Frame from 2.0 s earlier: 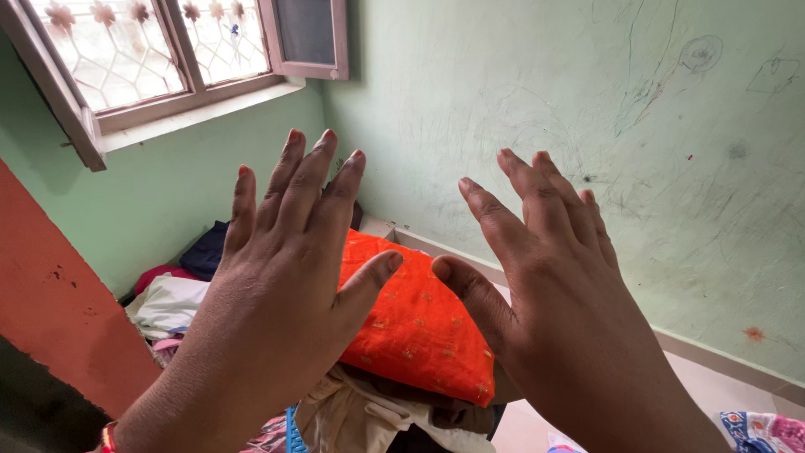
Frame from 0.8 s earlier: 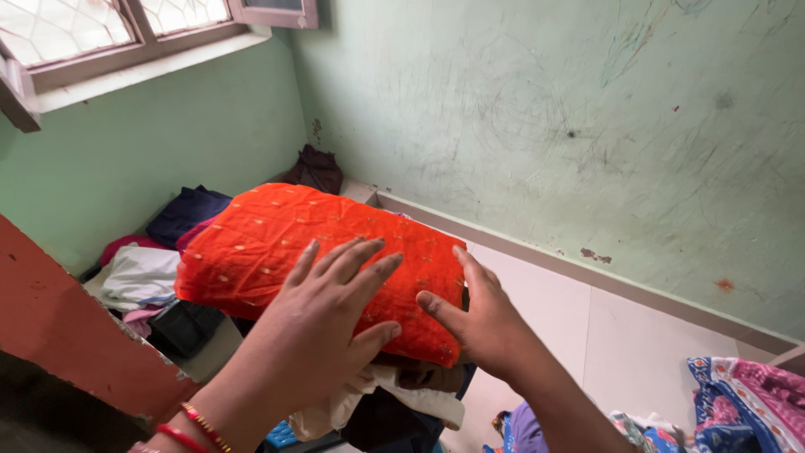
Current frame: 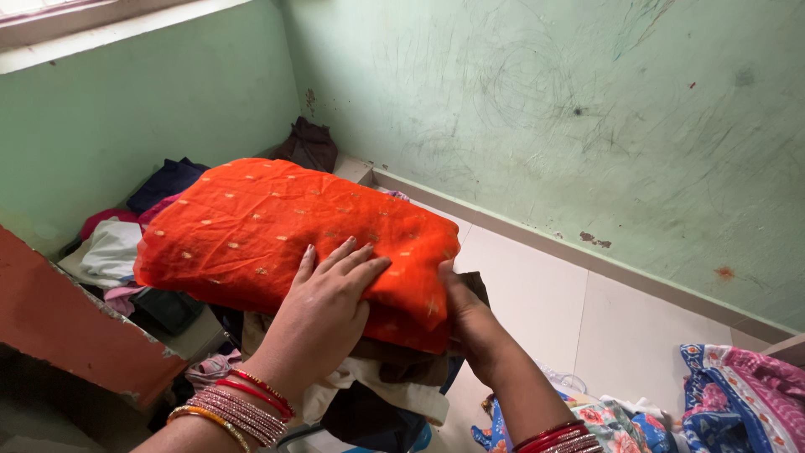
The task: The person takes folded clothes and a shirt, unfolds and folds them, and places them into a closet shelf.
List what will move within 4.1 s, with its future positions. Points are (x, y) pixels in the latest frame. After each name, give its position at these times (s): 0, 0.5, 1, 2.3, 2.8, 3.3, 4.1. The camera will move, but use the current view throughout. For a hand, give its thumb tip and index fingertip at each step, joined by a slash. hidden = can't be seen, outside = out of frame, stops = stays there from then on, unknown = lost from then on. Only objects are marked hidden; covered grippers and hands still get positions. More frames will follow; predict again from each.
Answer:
left hand: (362, 303)/(383, 258) (352, 266)/(371, 217) (367, 330)/(400, 258) outside unknown
right hand: (447, 268)/(422, 292) (411, 304)/(404, 297) (432, 289)/(408, 289) outside unknown

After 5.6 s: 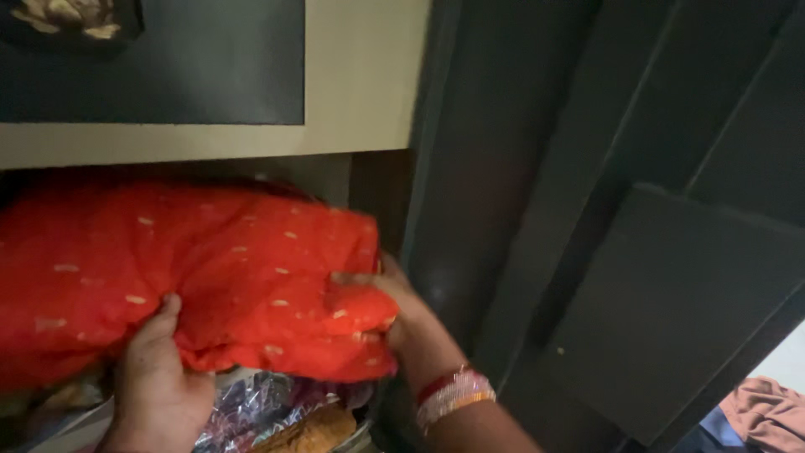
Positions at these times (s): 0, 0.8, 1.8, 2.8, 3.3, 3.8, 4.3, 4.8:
folded orange saree: (189, 277) (209, 232) (216, 224) (228, 199) (226, 215) (398, 223) hidden hidden
left hand: (168, 298)/(188, 287) (122, 291)/outside (256, 303)/(258, 240) (199, 235)/(227, 194) (268, 281)/(252, 224) (493, 287)/(479, 282) outside outside
right hand: (340, 280)/(356, 254) (337, 212)/(359, 166) (293, 234)/(337, 256) (317, 207)/(339, 205) (327, 249)/(336, 246) (534, 293)/(520, 281) outside outside

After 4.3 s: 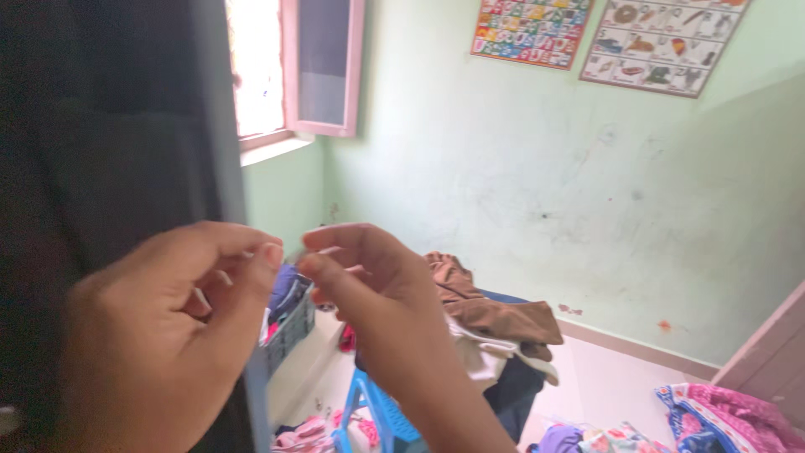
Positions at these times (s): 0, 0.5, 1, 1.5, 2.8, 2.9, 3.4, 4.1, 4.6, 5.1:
brown trousers: (478, 308) (478, 308) (478, 308) (448, 302) (417, 272) (416, 273) (418, 276) (418, 277) (424, 270) (413, 279)
cream striped shirt: (484, 355) (484, 355) (484, 355) (484, 355) (484, 355) (484, 355) (484, 355) (484, 355) (484, 355) (423, 309)
blue zippered bag: (509, 384) (509, 384) (509, 384) (509, 384) (509, 384) (509, 384) (493, 291) (498, 326) (477, 316) (477, 316)
left hand: (272, 258)/(266, 243) (452, 262)/(443, 253) (446, 293)/(429, 288) (456, 319)/(405, 312) (439, 319)/(434, 306) (440, 318)/(433, 307) (429, 314)/(428, 312) (494, 336)/(484, 335) (436, 308)/(425, 280) (408, 306)/(371, 277)
right hand: (310, 263)/(305, 247) (511, 262)/(498, 251) (489, 285)/(488, 280) (453, 335)/(480, 315) (446, 313)/(448, 312) (445, 311)/(450, 311) (494, 339)/(503, 347) (548, 388)/(556, 399) (468, 309)/(470, 309) (436, 305)/(444, 298)

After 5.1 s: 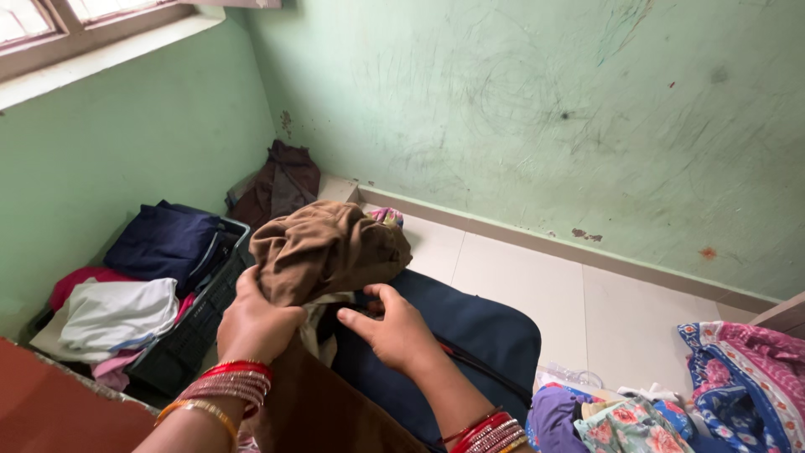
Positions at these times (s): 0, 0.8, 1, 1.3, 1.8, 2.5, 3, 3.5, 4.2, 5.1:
brown trousers: (321, 258) (439, 286) (450, 276) (449, 281) (454, 278) (445, 273) (455, 281) (458, 285) (480, 288) (468, 281)
cream striped shirt: (317, 327) (357, 417) stops
blue zippered bag: (402, 352) (370, 328) (368, 330) (361, 340) (360, 337) (355, 330) (345, 329) (340, 327) (334, 331) (354, 334)
left hand: (304, 309)/(245, 260) (370, 314)/(353, 300) (380, 322)/(363, 314) (379, 331)/(367, 318) (376, 324)/(372, 316) (348, 310)/(345, 313) (254, 285)/(246, 288) (345, 319)/(338, 301) (293, 383)/(291, 383) (354, 396)/(356, 301)
right hand: (346, 313)/(370, 289) (422, 304)/(494, 241) (388, 338)/(382, 296) (391, 334)/(387, 323) (393, 335)/(395, 319) (385, 334)/(392, 317) (373, 330)/(378, 314) (390, 316)/(380, 322) (435, 304)/(418, 281) (490, 347)/(521, 261)

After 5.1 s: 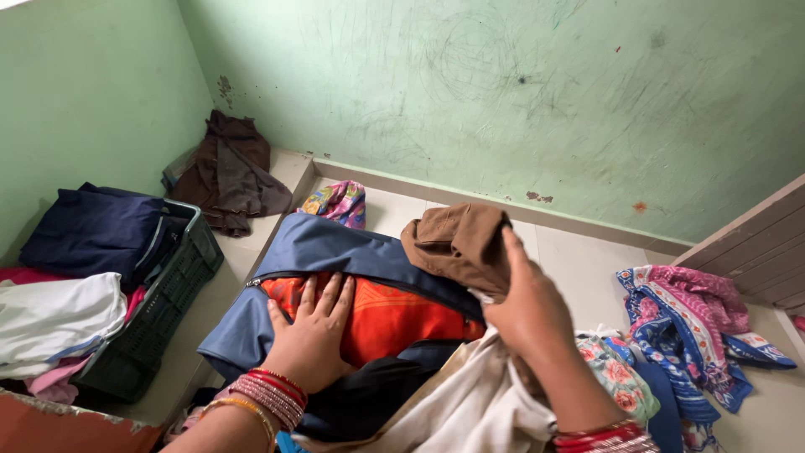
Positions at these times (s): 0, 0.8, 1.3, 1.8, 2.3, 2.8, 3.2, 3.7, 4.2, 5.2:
brown trousers: (465, 249) (357, 271) (362, 262) (326, 215) (473, 143) (589, 115) (522, 135) (435, 100) (595, 369) hidden
cream striped shirt: (459, 403) (459, 403) (459, 403) (402, 379) (396, 337) (398, 305) outside stops
left hand: (357, 375)/(347, 280) (379, 341)/(374, 333) (305, 258)/(276, 249) (365, 310)/(242, 229) (294, 202)/(291, 188) (367, 253)/(295, 218) (431, 229)/(376, 125) outside (777, 149)/outside unknown
right hand: (490, 310)/(513, 225) (415, 326)/(360, 256) (398, 286)/(380, 240) (378, 188)/(361, 161) (557, 102)/(539, 73) (729, 62)/(710, 30) outside (590, 90)/(545, 95) outside unknown

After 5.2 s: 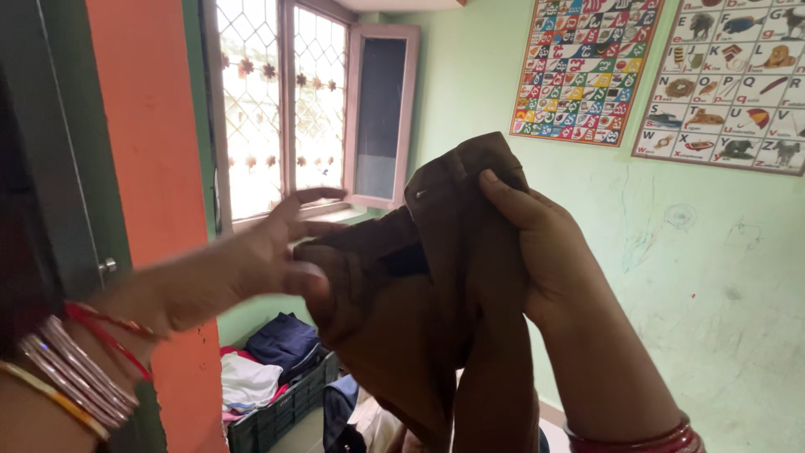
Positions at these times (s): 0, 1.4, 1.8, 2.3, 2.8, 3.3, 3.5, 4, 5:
brown trousers: (434, 302) (363, 331) (349, 340) (356, 316) (361, 345) (381, 358) (392, 360) (408, 362) (386, 380)
left hand: (318, 277)/(348, 194) (320, 292)/(330, 267) (377, 200)/(380, 235) (344, 163)/(354, 167) (383, 246)/(359, 214) (338, 294)/(337, 336) (321, 295)/(332, 340) (366, 295)/(363, 303) (365, 279)/(379, 290)
right hand: (490, 177)/(460, 177) (405, 258)/(425, 246) (363, 262)/(375, 249) (335, 353)/(403, 279) (386, 304)/(386, 310) (419, 290)/(411, 280) (424, 297)/(409, 286) (451, 291)/(436, 291) (423, 305)/(404, 314)

